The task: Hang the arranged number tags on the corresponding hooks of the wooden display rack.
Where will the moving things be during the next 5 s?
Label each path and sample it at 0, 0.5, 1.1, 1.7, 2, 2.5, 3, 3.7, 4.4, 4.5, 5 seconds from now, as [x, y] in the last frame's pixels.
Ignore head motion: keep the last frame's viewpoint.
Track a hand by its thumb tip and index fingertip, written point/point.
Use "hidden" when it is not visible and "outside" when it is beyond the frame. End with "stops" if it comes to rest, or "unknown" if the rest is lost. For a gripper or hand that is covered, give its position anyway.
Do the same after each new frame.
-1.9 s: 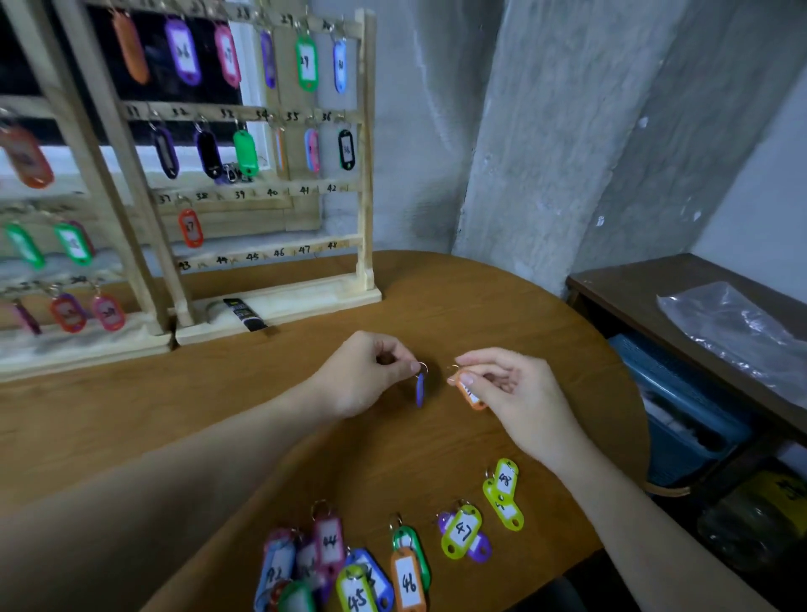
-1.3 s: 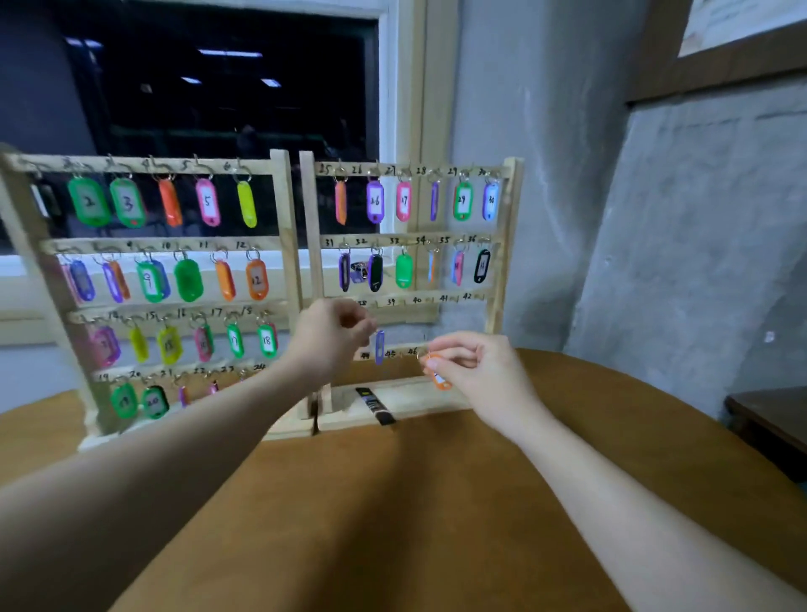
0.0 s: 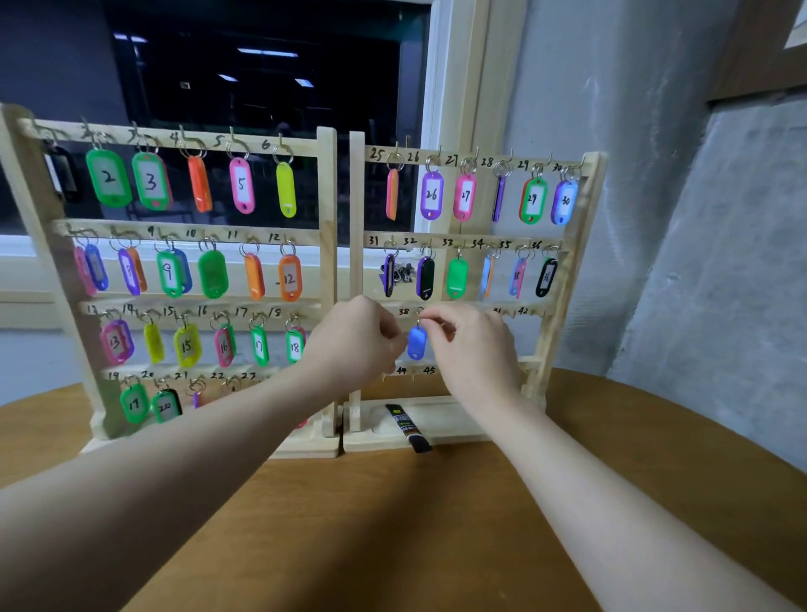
orange number tag 39: hidden hidden outside outside outside outside [571, 550] [424, 344] [451, 342] [450, 342] hidden
black number tag 39: hidden hidden outside outside outside outside [806, 592] [496, 357] [485, 333] [482, 331] [462, 346]
left hand: [396, 334]/[395, 358] [391, 372]/[393, 391] outside outside outside outside [560, 506]/[563, 531] [412, 317]/[412, 335] [440, 306]/[435, 329] [438, 309]/[435, 335] [396, 364]/[396, 382]
right hand: [429, 317]/[420, 318] [452, 352]/[442, 341] outside outside outside outside [738, 552]/[712, 579] [477, 348]/[465, 370] [471, 321]/[456, 344] [465, 321]/[454, 349] [472, 364]/[472, 397]

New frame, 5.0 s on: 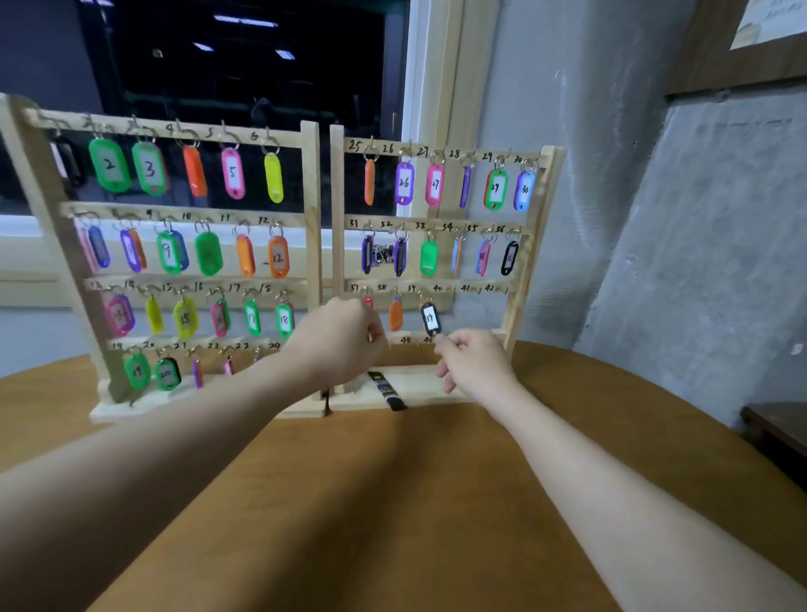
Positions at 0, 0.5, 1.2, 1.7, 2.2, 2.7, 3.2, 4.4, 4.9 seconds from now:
blue number tag 40: hidden outside outside outside outside [219, 568] [430, 343] hidden [449, 316]
green number tag 40: hidden outside outside outside outside [346, 553] [461, 364] [454, 315] [449, 318]
left hand: [373, 335]/[374, 350] [134, 600]/[137, 611] outside outside outside [216, 525]/[212, 544] [423, 311]/[425, 327] [436, 285]/[433, 303] [433, 285]/[431, 298]
right hand: [441, 335]/[441, 364] outside outside outside outside [345, 494]/[353, 513] [480, 337]/[474, 345] [465, 288]/[454, 292] [473, 317]/[460, 329]

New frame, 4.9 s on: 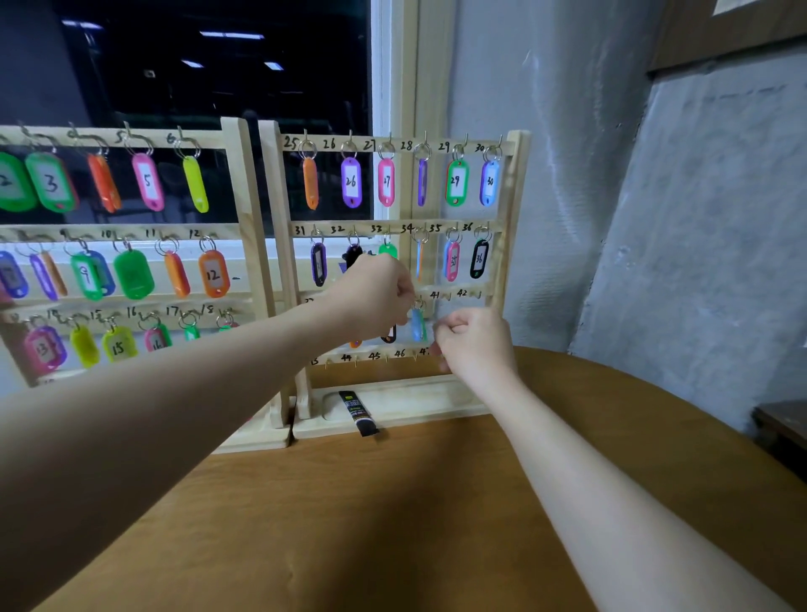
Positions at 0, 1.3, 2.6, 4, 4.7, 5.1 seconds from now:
yellow number tag 41: hidden outside [441, 467] [450, 318] [443, 328] [443, 328]
yellow number tag 41: hidden outside [296, 529] [443, 325] hidden hidden
left hand: [395, 292]/[395, 307] outside [348, 444]/[334, 472] [424, 296]/[423, 321] [314, 597]/[318, 599] outside
right hand: [444, 325]/[429, 340] outside [457, 431]/[450, 455] [461, 289]/[459, 311] [424, 582]/outside outside

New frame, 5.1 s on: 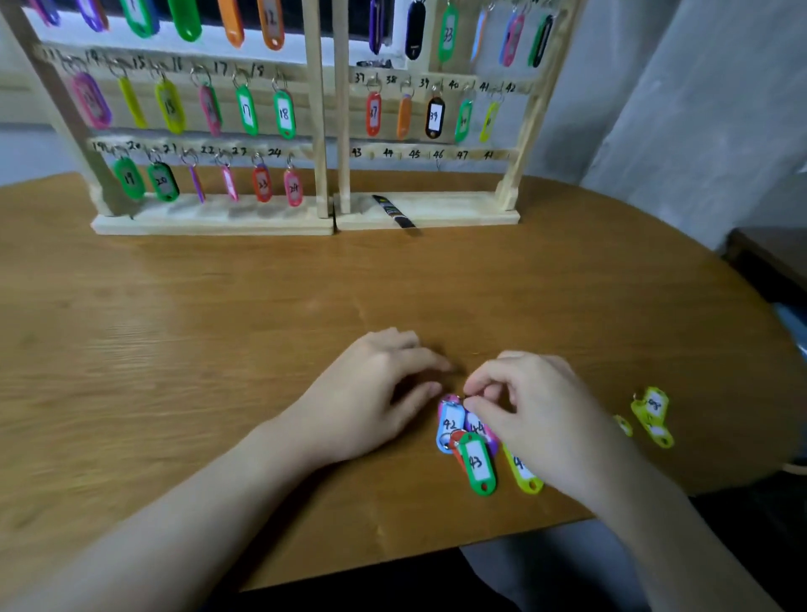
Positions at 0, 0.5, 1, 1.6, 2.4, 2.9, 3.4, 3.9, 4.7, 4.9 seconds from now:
pink number tag 42: [446, 405] [446, 405] [446, 405] [446, 405] [448, 411] [448, 396] [489, 205] [515, 115] [520, 114] [515, 108]
blue number tag 42: [450, 425] [458, 422] [457, 421] [460, 424] [474, 354] [504, 344] [538, 243] [543, 112] [526, 110] [520, 107]
left hand: [439, 383]/[452, 366] [438, 403]/[449, 395] [441, 410]/[445, 390] [449, 390]/[451, 391] [457, 386]/[450, 380] [450, 362]/[449, 377] [492, 176]/[490, 198] [511, 78]/[508, 97] [516, 68]/[511, 93] [517, 60]/[516, 90]
right hand: [464, 394]/[461, 393] [461, 385]/[458, 388] [443, 385]/[440, 390] [449, 391]/[444, 392] [484, 332]/[480, 343] [513, 317]/[515, 332] [560, 216]/[549, 223] [560, 88]/[550, 93] [542, 78]/[528, 91] [543, 77]/[530, 87]

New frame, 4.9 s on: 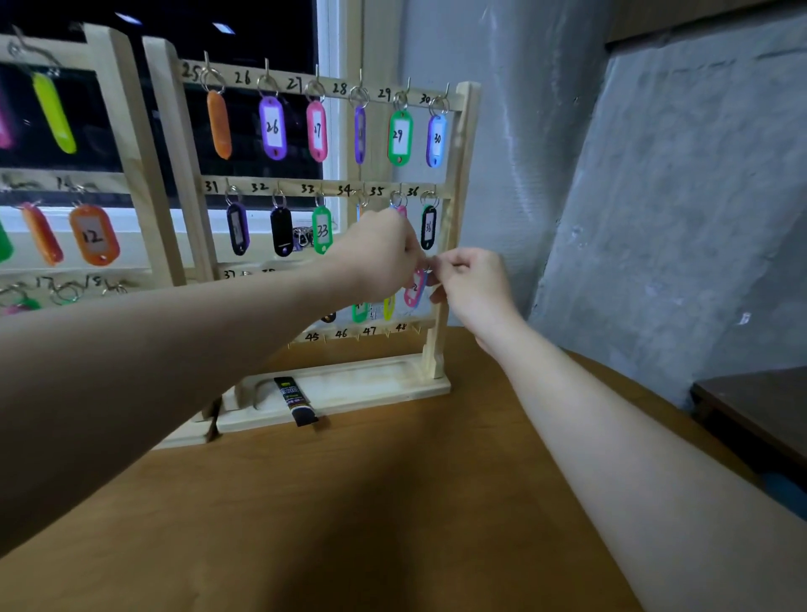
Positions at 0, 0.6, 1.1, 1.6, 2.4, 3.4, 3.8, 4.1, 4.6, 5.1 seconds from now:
blue number tag 42: [421, 285] [433, 314] [425, 290] stops
red number tag 43: outside outside outside outside outside outside outside outside outside [214, 488]
green number tag 43: outside outside outside outside outside outside outside outside outside [273, 499]
left hand: [407, 245]/[412, 271] [413, 251]/[398, 270] [402, 261]/[400, 270] [400, 287]/[396, 310] outside outside outside outside outside [214, 450]/[210, 462]
right hand: [440, 257]/[427, 267] [444, 288]/[433, 298] [442, 261]/[429, 269] [457, 321]/[446, 338] outside outside outside outside outside [315, 451]/[300, 468]

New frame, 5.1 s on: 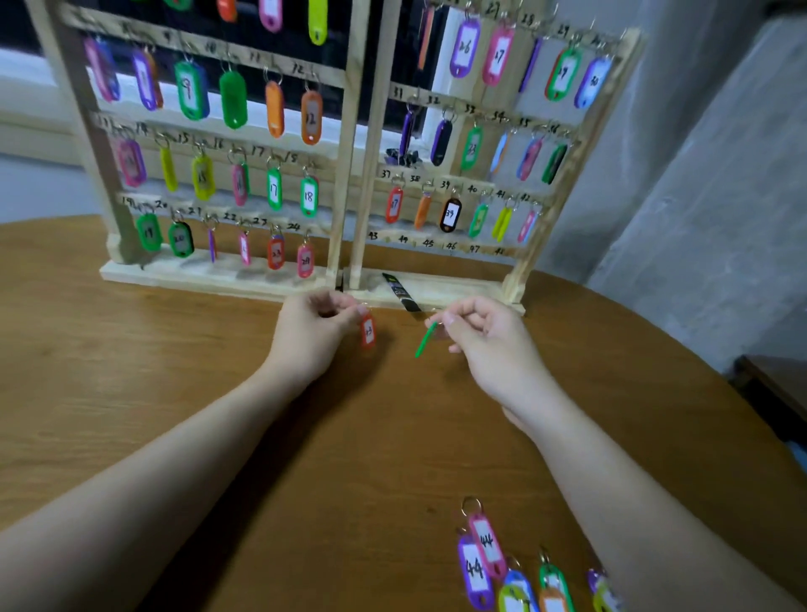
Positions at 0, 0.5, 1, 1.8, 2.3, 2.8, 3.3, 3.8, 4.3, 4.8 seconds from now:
red number tag 43: [367, 331] [387, 254] hidden hidden hidden hidden hidden hidden hidden hidden
green number tag 43: [426, 339] [398, 268] [389, 256] [382, 264] [382, 264] [382, 264] [382, 264] [382, 264] [382, 264] hidden
purple number tag 44: [474, 570] [474, 570] [474, 570] [474, 570] [474, 570] [472, 575] [446, 534] [397, 423] [397, 296] [403, 267]
pink number tag 44: [487, 543] [487, 543] [487, 543] [487, 543] [487, 543] [485, 539] [467, 532] [456, 424] [425, 313] [416, 265]
left hand: [363, 307]/[360, 315] [380, 229]/[385, 243] [375, 240]/[378, 249] [393, 366]/[385, 370] [465, 527]/[466, 506] [461, 530]/[457, 526] [443, 492]/[439, 491] [383, 390]/[386, 398] [390, 268]/[393, 287] [393, 245]/[398, 260]
right hand: [451, 318]/[440, 326] [412, 249]/[405, 254] [401, 238]/[392, 242] [462, 342]/[459, 347] [487, 508]/[485, 507] [477, 495]/[475, 510] [465, 488]/[464, 503] [471, 402]/[463, 411] [441, 291]/[434, 299] [429, 245]/[425, 251]

